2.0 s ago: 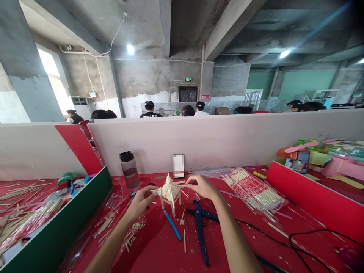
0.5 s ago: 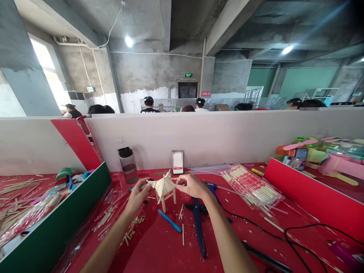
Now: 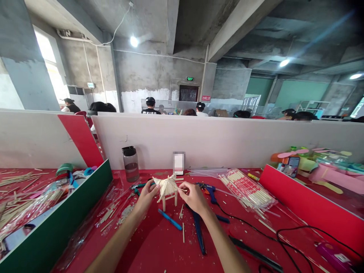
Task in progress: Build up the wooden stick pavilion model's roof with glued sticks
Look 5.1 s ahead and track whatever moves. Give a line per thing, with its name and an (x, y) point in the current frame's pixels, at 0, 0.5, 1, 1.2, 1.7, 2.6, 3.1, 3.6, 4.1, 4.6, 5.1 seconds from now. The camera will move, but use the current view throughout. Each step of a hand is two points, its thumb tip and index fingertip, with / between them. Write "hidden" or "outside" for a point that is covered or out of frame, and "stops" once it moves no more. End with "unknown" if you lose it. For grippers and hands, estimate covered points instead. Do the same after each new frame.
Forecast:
short wooden stick: hidden (181, 191) (186, 198) (184, 203) (171, 211) (172, 213) (171, 214) (175, 216) (174, 213) (172, 220) (168, 212)
left hand: (160, 185)/(159, 181) (162, 185)/(159, 180) (158, 182)/(155, 179) (156, 184)/(155, 181) (172, 214)/(174, 215) (172, 215)/(174, 220) (168, 219)/(171, 223) (161, 209)/(162, 220) (139, 216)/(144, 214) (167, 218)/(168, 219) (163, 210)/(161, 214)
right hand: (179, 190)/(178, 191) (180, 191)/(181, 193) (187, 199)/(186, 200) (184, 205)/(184, 206) (172, 215)/(172, 217) (173, 214)/(176, 219) (171, 215)/(173, 220) (174, 215)/(175, 218) (175, 212)/(174, 212) (172, 218)/(170, 220) (190, 203)/(187, 203)

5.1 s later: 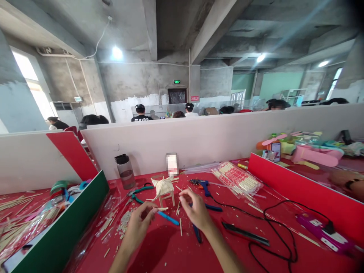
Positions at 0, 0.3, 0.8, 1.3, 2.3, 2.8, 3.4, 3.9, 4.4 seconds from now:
blue hot glue gun: (203, 184) (203, 184) (203, 183) (200, 171) (197, 186) (192, 191) stops
short wooden stick: (163, 209) (159, 206) (166, 212) (176, 219) (178, 212) stops
left hand: (158, 208)/(157, 212) (153, 205)/(154, 208) (160, 210)/(161, 215) (171, 215)/(172, 220) (171, 212)/(172, 215) stops
right hand: (182, 198)/(179, 198) (184, 202)/(183, 206) (203, 187)/(206, 186) (200, 179)/(200, 177) (190, 190)/(187, 194) (186, 193)/(185, 193) stops

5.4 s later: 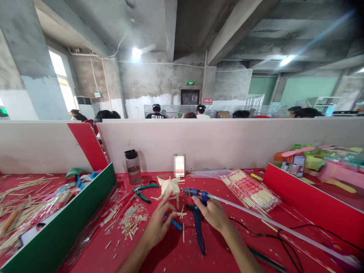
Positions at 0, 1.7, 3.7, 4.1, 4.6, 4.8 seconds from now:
right hand: (194, 196)/(191, 197) (194, 195)/(192, 197) (193, 195)/(190, 198) (196, 194)/(197, 205) (198, 192)/(199, 205) (199, 196)/(199, 209)

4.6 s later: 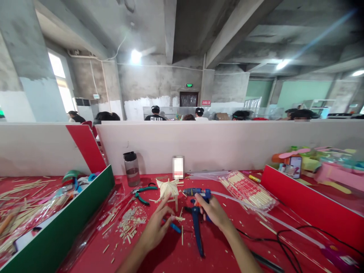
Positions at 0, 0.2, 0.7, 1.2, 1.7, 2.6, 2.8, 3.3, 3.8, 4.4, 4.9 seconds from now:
blue hot glue gun: (202, 194) (201, 201) (208, 190) (217, 185) (217, 197) stops
short wooden stick: (180, 218) (179, 221) (180, 226) (180, 227) (181, 225) (180, 181) (183, 185) (183, 195) stops
left hand: (174, 216)/(174, 220) (173, 217)/(174, 221) (172, 222)/(174, 226) (174, 223)/(175, 228) (175, 221)/(175, 224) (179, 181)/(179, 182) (175, 177)/(176, 174) (170, 184)/(170, 184) stops
right hand: (197, 194)/(198, 207) (197, 198)/(198, 211) (208, 204)/(203, 197) (212, 195)/(212, 194) (216, 201)/(221, 198) (180, 183)/(180, 185) (182, 186)/(182, 188) (180, 195)/(180, 197) (181, 195)/(180, 197) (180, 196)/(179, 196) (181, 196)/(176, 194)

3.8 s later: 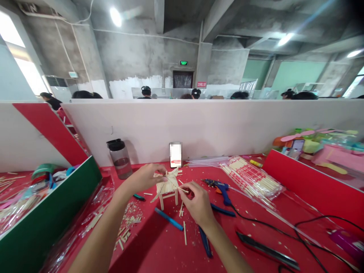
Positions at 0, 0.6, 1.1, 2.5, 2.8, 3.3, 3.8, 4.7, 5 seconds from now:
short wooden stick: (184, 190) (183, 191) (182, 191) (174, 200) (174, 204) (176, 204) (177, 203) (180, 191) (180, 187)
left hand: (167, 178)/(167, 178) (167, 179)/(167, 178) (167, 178)/(166, 178) (162, 183)/(163, 181) (163, 184)/(166, 182) (163, 185)/(167, 182) (163, 185)/(164, 183) (162, 179)/(163, 178) (159, 173)/(161, 174)
right hand: (181, 190)/(180, 192) (180, 190)/(179, 191) (181, 191)/(175, 188) (175, 204)/(177, 206) (175, 203)/(178, 211) (177, 202)/(178, 212) (177, 201)/(179, 211) (178, 198)/(181, 203) (177, 201)/(179, 208)

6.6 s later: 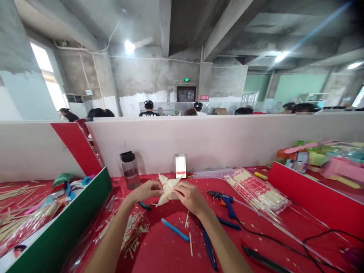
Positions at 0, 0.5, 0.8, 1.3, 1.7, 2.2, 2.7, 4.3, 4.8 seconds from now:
left hand: (165, 192)/(161, 194) (167, 194)/(161, 195) (167, 190)/(161, 192) (167, 187)/(161, 189) (167, 187)/(162, 189) (163, 187)/(160, 191) (161, 204)/(157, 201) (161, 197)/(161, 194) (162, 197)/(165, 189)
right hand: (175, 190)/(171, 191) (177, 189)/(172, 189) (183, 188)/(178, 186) (183, 184)/(177, 181) (173, 189)/(167, 186) (173, 187)/(170, 190) (173, 188)/(169, 188) (172, 186)/(168, 187) (173, 183)/(171, 183)

